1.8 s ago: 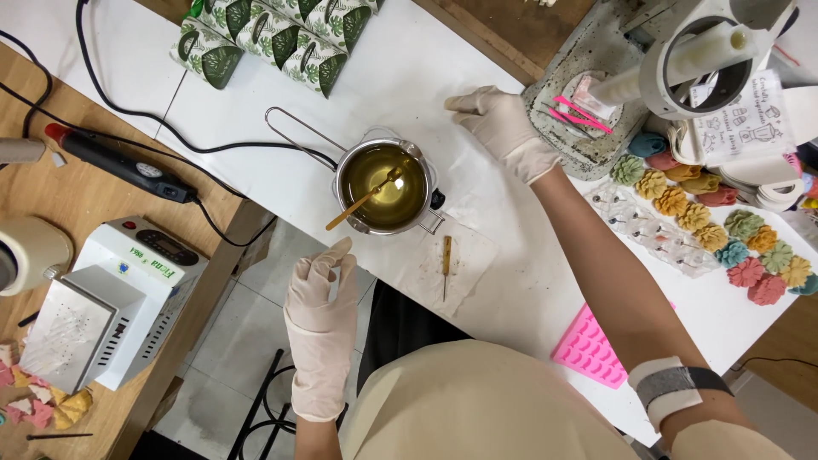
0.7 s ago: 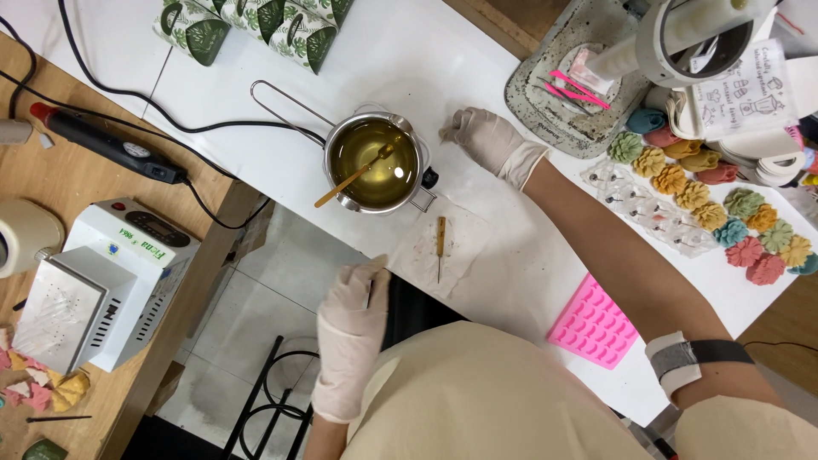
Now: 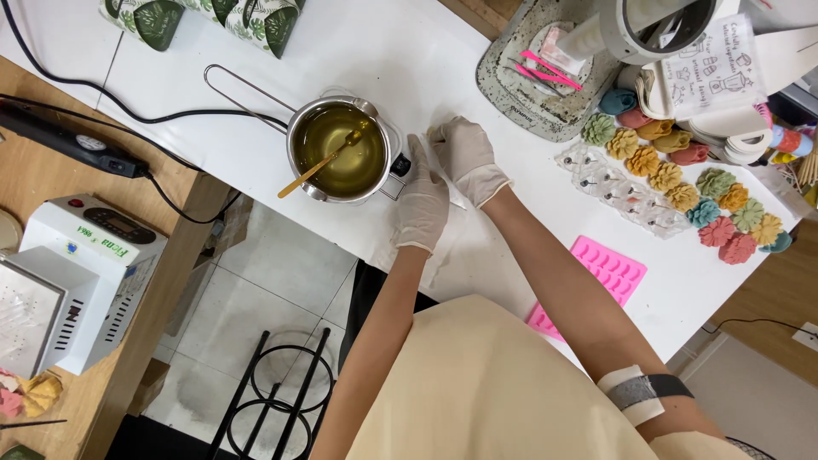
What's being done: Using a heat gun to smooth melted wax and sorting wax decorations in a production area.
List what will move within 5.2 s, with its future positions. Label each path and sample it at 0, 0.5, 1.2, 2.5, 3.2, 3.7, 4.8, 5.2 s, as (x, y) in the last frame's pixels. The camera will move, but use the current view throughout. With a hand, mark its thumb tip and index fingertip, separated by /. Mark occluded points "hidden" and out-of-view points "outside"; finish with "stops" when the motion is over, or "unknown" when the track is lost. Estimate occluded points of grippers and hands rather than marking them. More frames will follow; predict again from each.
left hand: (438, 179)/(407, 136) (441, 190)/(416, 147) (291, 185)/(275, 144) (309, 158)/(300, 150) (475, 217)/(440, 178) (468, 186)/(444, 156) (407, 191)/(396, 181) (507, 319)/(494, 322)
right hand: (436, 140)/(434, 136) (431, 157)/(430, 153) (332, 186)/(333, 167) (444, 152)/(443, 142) (488, 158)/(488, 146) (521, 196)/(524, 178) (551, 241)/(555, 233) (542, 230)/(544, 222)

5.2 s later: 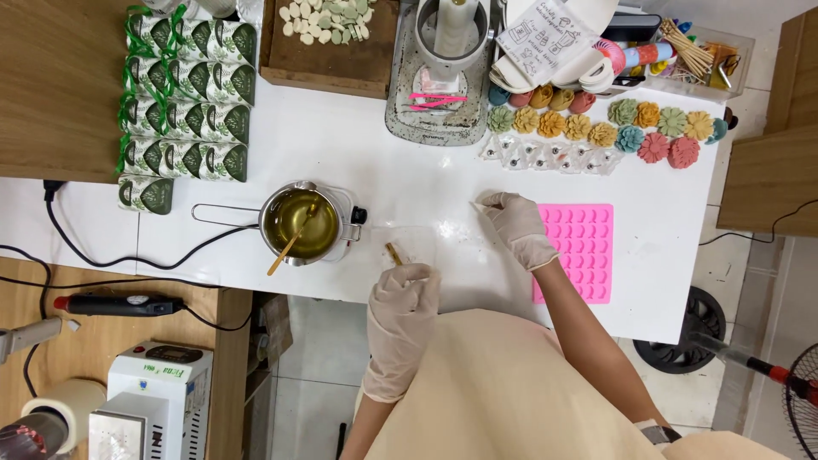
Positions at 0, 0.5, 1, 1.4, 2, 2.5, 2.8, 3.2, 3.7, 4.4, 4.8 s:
left hand: (440, 280)/(432, 288) (251, 280)/(211, 234) (186, 250)/(149, 227) (163, 332)/(153, 272) (257, 435)/(259, 364) (371, 369)/(365, 331) (365, 371)/(359, 335) (356, 385)/(347, 349) (531, 356)/(506, 331) (486, 329)/(482, 324) (468, 335)/(468, 334)
right hand: (488, 207)/(489, 200) (495, 192)/(497, 187) (309, 408)/(329, 381) (289, 453)/(307, 430) (488, 279)/(484, 267) (485, 248)/(490, 241) (487, 246)/(491, 244) (487, 246)/(490, 243) (503, 229)/(470, 215) (518, 232)/(502, 209) (486, 225)/(476, 203)

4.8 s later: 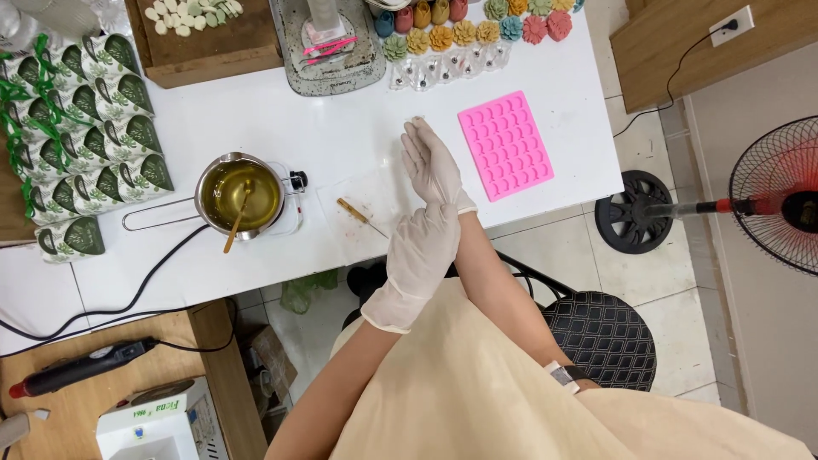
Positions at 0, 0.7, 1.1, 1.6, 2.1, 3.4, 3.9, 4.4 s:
left hand: (445, 225)/(444, 222) (443, 244)/(446, 235) (484, 243)/(486, 235) (449, 249)/(438, 256) (402, 274)/(396, 281) (309, 324)/(307, 330) (326, 313)/(324, 316) (343, 306)/(340, 309)
right hand: (429, 127)/(415, 117) (442, 122)/(428, 91) (464, 106)/(451, 100) (445, 156)/(446, 150) (432, 169)/(431, 166) (253, 203)/(248, 197) (425, 177)/(423, 168) (425, 174)/(427, 171)

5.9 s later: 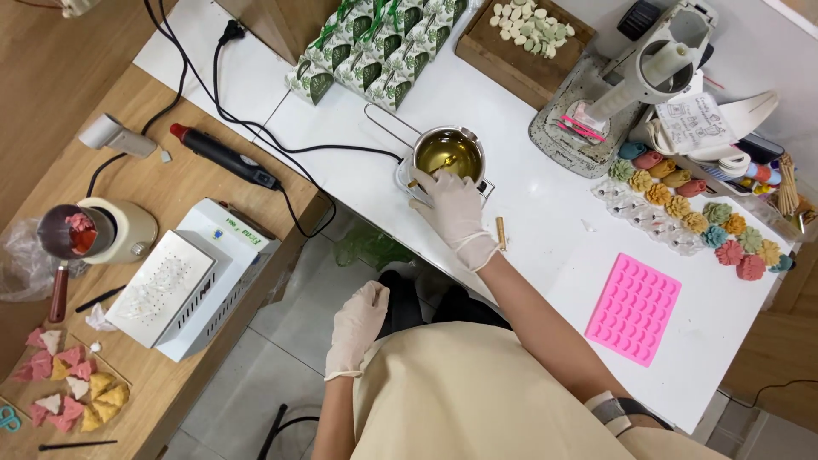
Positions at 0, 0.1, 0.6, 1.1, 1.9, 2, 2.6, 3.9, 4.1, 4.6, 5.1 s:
gold stirring spoon: (436, 170) (435, 169) (461, 156) (461, 152) (469, 136) (475, 132) (479, 128) (362, 168) stops
left hand: (384, 291)/(380, 293) (377, 283)/(373, 285) (359, 263)/(356, 264) (358, 258)/(355, 259) (376, 261)/(369, 263) (377, 263)/(370, 265) (376, 271)/(370, 272) (203, 366)/(201, 358) unknown
right hand: (412, 204)/(414, 172) (411, 193)/(411, 182) (480, 150)/(468, 151) (488, 140)/(478, 144) (493, 127)/(482, 133) (498, 126)/(487, 131) (506, 122)/(495, 128) (432, 177)/(450, 158) (382, 226)/(398, 207) (413, 230)/(424, 214) (384, 198)/(377, 180)

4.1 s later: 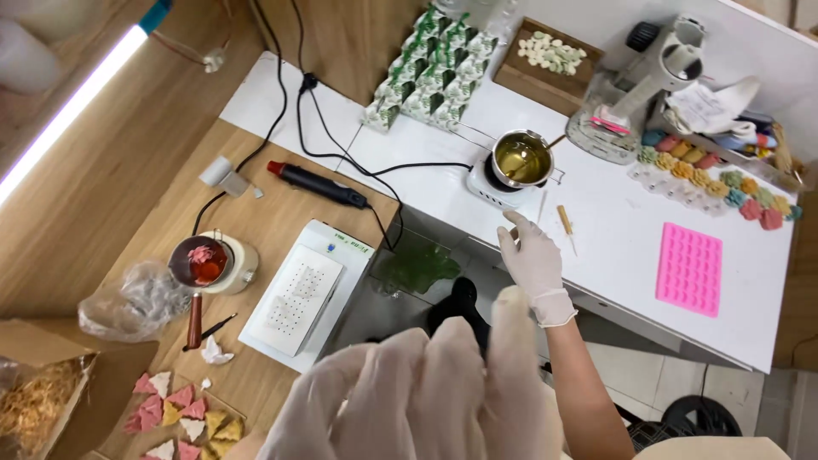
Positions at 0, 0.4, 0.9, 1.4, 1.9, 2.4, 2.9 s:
clear plastic mold: (293, 303) (293, 303) (293, 303) (293, 303) (293, 303) (281, 330) (266, 382)
right hand: (502, 231)/(509, 214) (527, 230)/(530, 217) (506, 203)/(493, 191) (423, 283)/(404, 275) (292, 349)/(245, 324) (279, 360)/(256, 340) (241, 454)/(230, 414)

